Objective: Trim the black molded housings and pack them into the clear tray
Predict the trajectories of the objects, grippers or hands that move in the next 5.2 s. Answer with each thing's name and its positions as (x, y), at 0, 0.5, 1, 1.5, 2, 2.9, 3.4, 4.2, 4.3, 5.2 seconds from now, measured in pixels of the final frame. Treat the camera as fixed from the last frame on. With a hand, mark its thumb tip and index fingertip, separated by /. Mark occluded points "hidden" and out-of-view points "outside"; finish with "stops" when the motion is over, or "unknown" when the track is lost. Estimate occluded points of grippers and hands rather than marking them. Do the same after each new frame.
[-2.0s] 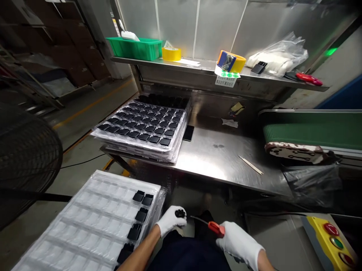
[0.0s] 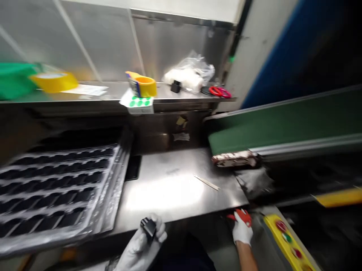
black molded housing: (148, 227) (164, 175) (168, 169) (152, 164) (148, 165) (150, 165) (158, 161) (159, 172) (159, 172) (162, 174)
left hand: (146, 230)/(151, 220) (155, 175)/(168, 173) unknown

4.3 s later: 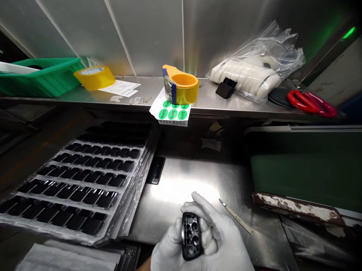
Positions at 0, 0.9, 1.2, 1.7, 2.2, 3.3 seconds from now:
black molded housing: (192, 236) (197, 245) (197, 247) (200, 251) (194, 229) outside
left hand: (179, 217)/(203, 232) (185, 232)/(204, 241) (184, 235)/(204, 236) (195, 253)/(214, 248) (204, 238)/(203, 223) outside
right hand: (182, 259)/(195, 198) outside/(194, 202) outside/(194, 204) outside/(195, 208) (193, 245)/(200, 244) unknown

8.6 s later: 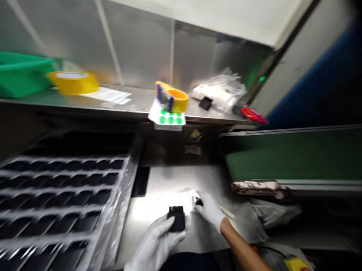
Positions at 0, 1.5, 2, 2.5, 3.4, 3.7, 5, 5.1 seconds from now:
metal scalpel: (226, 212) (226, 212) (212, 222) outside outside outside (223, 198) (223, 198)
black molded housing: hidden (180, 258) outside outside outside outside (184, 218) (187, 213)
black molded housing: (199, 202) (200, 209) (200, 209) (200, 209) (200, 209) (200, 209) (199, 206) (199, 210)
right hand: (194, 204)/(194, 197) (211, 219)/(208, 212) (209, 219)/(206, 211) (192, 266)/outside outside outside (196, 205)/(198, 199) (196, 208)/(197, 199)

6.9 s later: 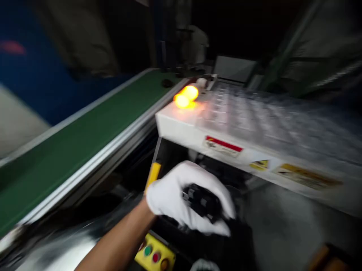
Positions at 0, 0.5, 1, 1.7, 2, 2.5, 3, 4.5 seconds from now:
black molded housing: hidden outside outside outside (176, 237) (207, 198) hidden hidden
black molded housing: hidden hidden outside outside (239, 220) (228, 210) hidden hidden
black molded housing: (203, 202) outside outside outside hidden hidden hidden hidden
left hand: (219, 236)/(222, 221) outside unknown
right hand: (210, 242)/(208, 234) outside unknown

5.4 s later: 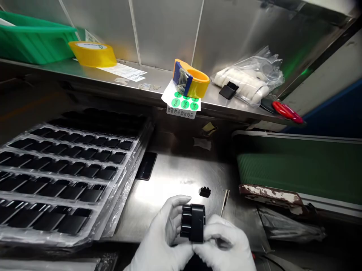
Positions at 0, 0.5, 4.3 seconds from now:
red air blow gun: (253, 257) (253, 257) outside
black molded housing: (193, 222) (195, 226) outside
left hand: (203, 245)/(190, 202) (201, 247)/(196, 212) outside
right hand: (192, 244)/(197, 248) (200, 253)/(198, 254) outside

